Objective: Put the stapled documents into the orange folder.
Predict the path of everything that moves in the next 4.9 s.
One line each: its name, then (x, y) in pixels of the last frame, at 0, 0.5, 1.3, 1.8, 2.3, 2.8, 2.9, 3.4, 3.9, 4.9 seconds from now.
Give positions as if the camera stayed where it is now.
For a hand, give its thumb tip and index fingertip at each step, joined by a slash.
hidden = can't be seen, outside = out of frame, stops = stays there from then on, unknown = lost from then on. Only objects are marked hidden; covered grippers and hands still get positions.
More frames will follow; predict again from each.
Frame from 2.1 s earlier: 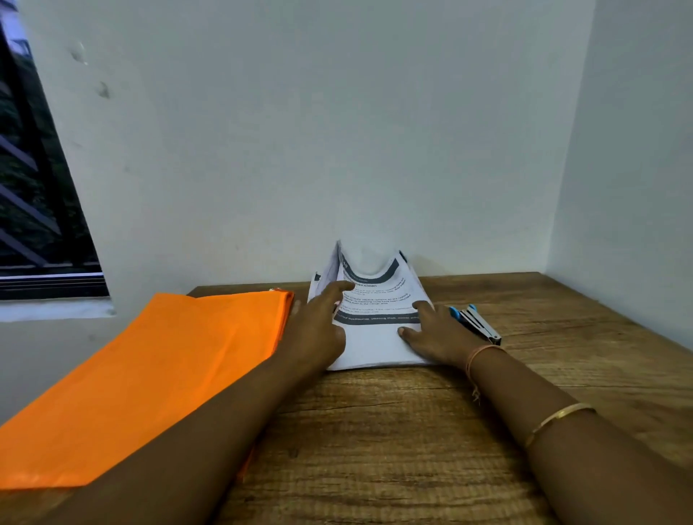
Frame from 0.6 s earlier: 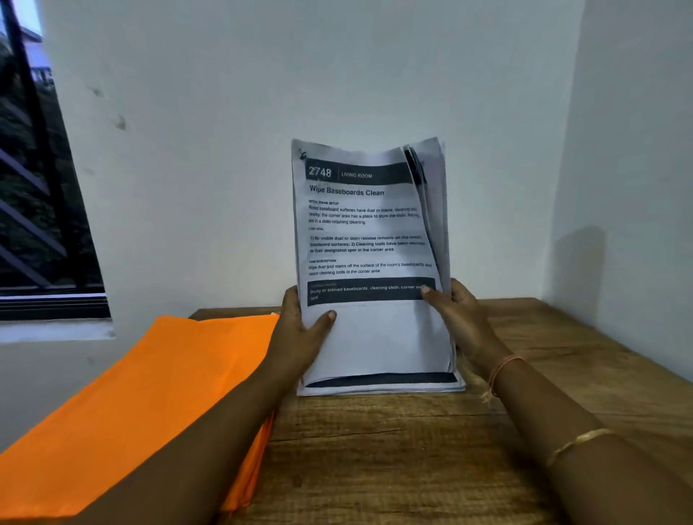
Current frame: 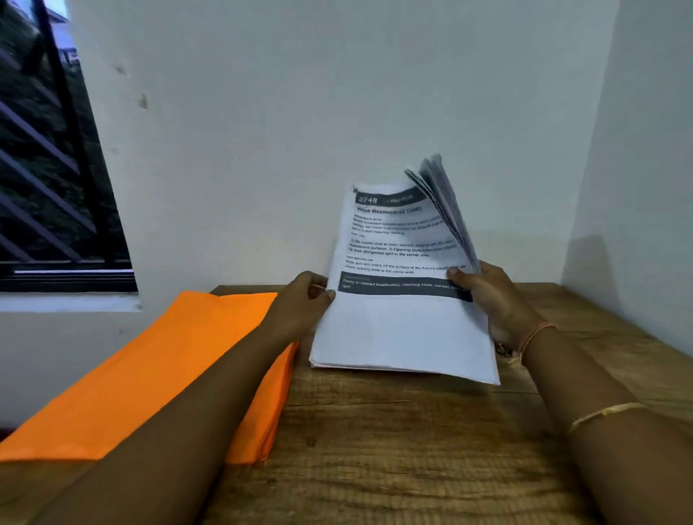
orange fabric folder: (168, 368) (175, 360) (190, 336) (200, 337) (183, 350) (196, 371) (204, 370) (208, 366) (218, 366) (289, 332)
stapled papers headed 2748 Living Room: (403, 279) (412, 323) (343, 328) (329, 349) (338, 311) (324, 326) (319, 333) (309, 324) (303, 343) hidden
left hand: (332, 288)/(327, 282) (297, 345)/(269, 316) (247, 275)/(266, 257) (246, 284)/(272, 248) (250, 277)/(267, 271) (283, 286)/(289, 281) (286, 279)/(288, 275) (283, 274)/(282, 277) (287, 274)/(287, 281) (343, 334)/(355, 298)
right hand: (445, 270)/(441, 266) (452, 319)/(448, 320) (386, 321)/(382, 325) (377, 332)/(378, 337) (394, 317)/(388, 323) (383, 318)/(370, 318) (367, 325)/(353, 319) (332, 326)/(319, 311) (318, 335)/(310, 348) (328, 334)/(312, 331)

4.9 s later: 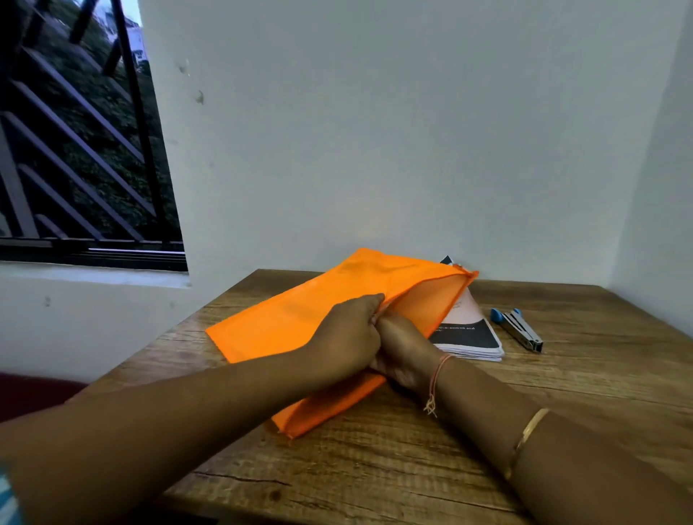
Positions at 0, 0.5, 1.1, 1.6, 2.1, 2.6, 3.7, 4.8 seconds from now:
orange fabric folder: (319, 308) (314, 308) (307, 322) (293, 323) (251, 322) (242, 317) stops
stapled papers headed Dressing Table: (462, 319) (462, 319) (462, 319) (462, 319) (462, 319) (462, 319) (409, 295) (438, 230)
left hand: (370, 316)/(383, 284) (377, 302)/(382, 277) (366, 317)/(369, 281) (345, 353)/(343, 314) (301, 343)/(299, 298) (319, 335)/(312, 332) (369, 312)/(374, 306) (370, 269)/(368, 254)
right hand: (355, 316)/(341, 310) (344, 316)/(336, 314) (359, 325)/(353, 336) (403, 300)/(401, 316) (389, 334)/(413, 319) (390, 334)/(413, 320) (423, 324)/(443, 314) (473, 277)/(492, 270)

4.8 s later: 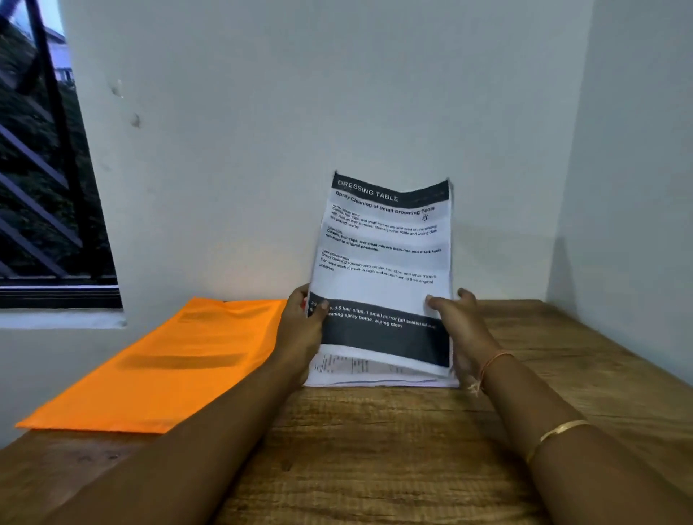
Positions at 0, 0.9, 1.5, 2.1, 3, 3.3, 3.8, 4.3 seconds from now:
orange fabric folder: (184, 360) (184, 360) (184, 360) (184, 360) (184, 360) (184, 360) (183, 360) (195, 371)
stapled papers headed Dressing Table: (382, 271) (368, 250) (366, 239) (369, 258) (391, 276) (376, 317) (368, 333) (367, 334)
left hand: (324, 299)/(321, 284) (324, 304)/(324, 286) (321, 311)/(323, 294) (327, 332)/(328, 319) (315, 321)/(322, 319) (302, 343)/(273, 332) (261, 325)/(257, 340) (235, 313)/(242, 319)
right hand: (427, 302)/(444, 293) (410, 285)/(402, 284) (414, 289)/(403, 287) (410, 309)/(399, 308) (421, 301)/(419, 289) (421, 336)/(414, 332) (414, 341)/(407, 338) (407, 336)/(404, 335)

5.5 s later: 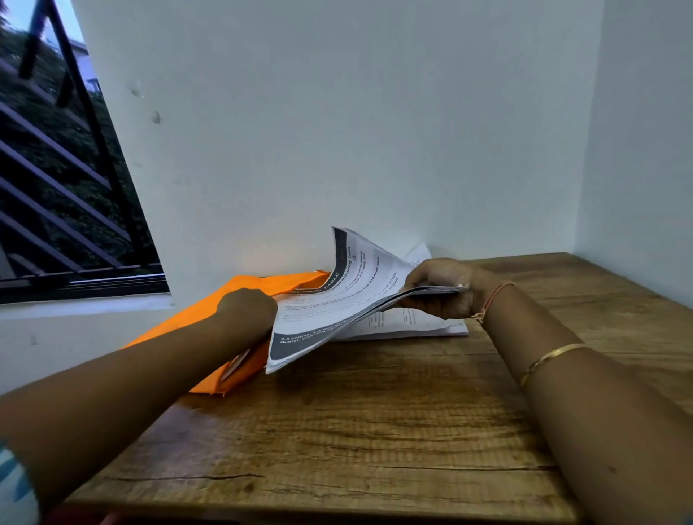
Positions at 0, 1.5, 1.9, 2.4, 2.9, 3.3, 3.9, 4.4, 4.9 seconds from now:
orange fabric folder: (211, 319) (196, 343) (197, 338) (196, 324) (209, 330) (204, 327) (194, 326) (196, 325) (222, 329)
stapled papers headed Dressing Table: (346, 298) (305, 297) (305, 296) (307, 305) (304, 318) (307, 312) hidden hidden hidden
left hand: (252, 312)/(253, 320) (226, 356)/(232, 356) (218, 362)/(233, 344) (263, 333)/(263, 310) (286, 322)/(296, 305) (283, 304)/(292, 288) (276, 291)/(295, 266) (295, 283)/(290, 264) (309, 322)/(307, 308)
right hand: (405, 296)/(392, 303) (359, 309)/(352, 300) (353, 306)/(334, 295) (345, 309)/(329, 297) (311, 324)/(303, 325) (315, 322)/(304, 317) unknown

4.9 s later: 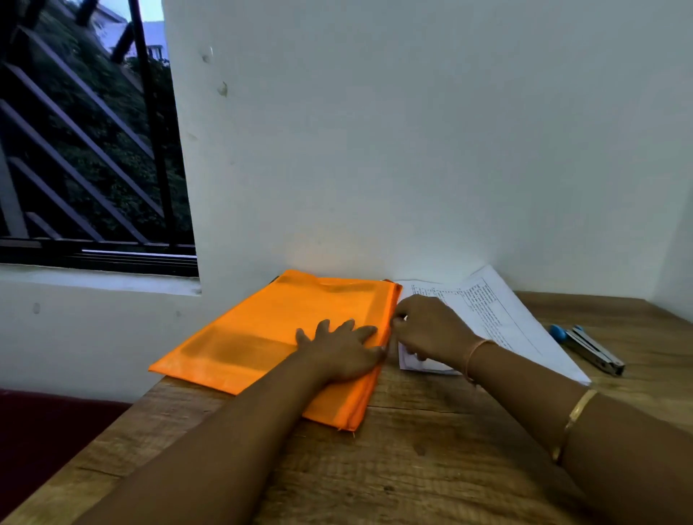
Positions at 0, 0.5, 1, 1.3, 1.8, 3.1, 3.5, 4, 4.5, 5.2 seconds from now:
orange fabric folder: (290, 338) (292, 339) (298, 335) (298, 335) (298, 335) (298, 335) (298, 335) (306, 334) (327, 334) (327, 346)
stapled papers with printed table: (482, 322) (482, 322) (482, 322) (474, 324) (480, 297) (487, 250) (493, 302) (488, 298) (472, 297) (449, 295)
left hand: (384, 342)/(373, 323) (393, 346)/(378, 322) (396, 343)/(384, 326) (404, 341)/(394, 327) (408, 318)/(412, 331) (425, 285)/(422, 262) (426, 332)/(390, 300) (368, 300)/(366, 286) (364, 277)/(363, 255) (377, 281)/(387, 260)
right hand: (395, 319)/(400, 336) (474, 318)/(482, 301) (500, 335)/(514, 314) (533, 323)/(522, 323) (560, 312)/(547, 308) (535, 269)/(525, 259) (549, 319)/(548, 319) (549, 329)/(533, 328) (542, 323)/(550, 331) (517, 318)/(496, 318)

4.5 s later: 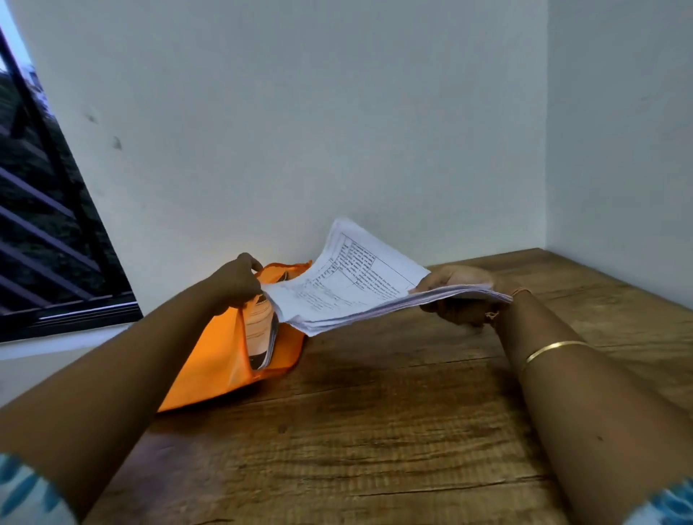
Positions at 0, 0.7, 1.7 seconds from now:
orange fabric folder: (222, 346) (216, 357) (201, 374)
stapled papers with printed table: (355, 284) (338, 285) (324, 297)
left hand: (254, 288)/(257, 268) (265, 289)/(278, 268) (238, 373)/(230, 359)
right hand: (416, 293)/(419, 298) (393, 294)/(382, 297) (368, 297)/(360, 296)

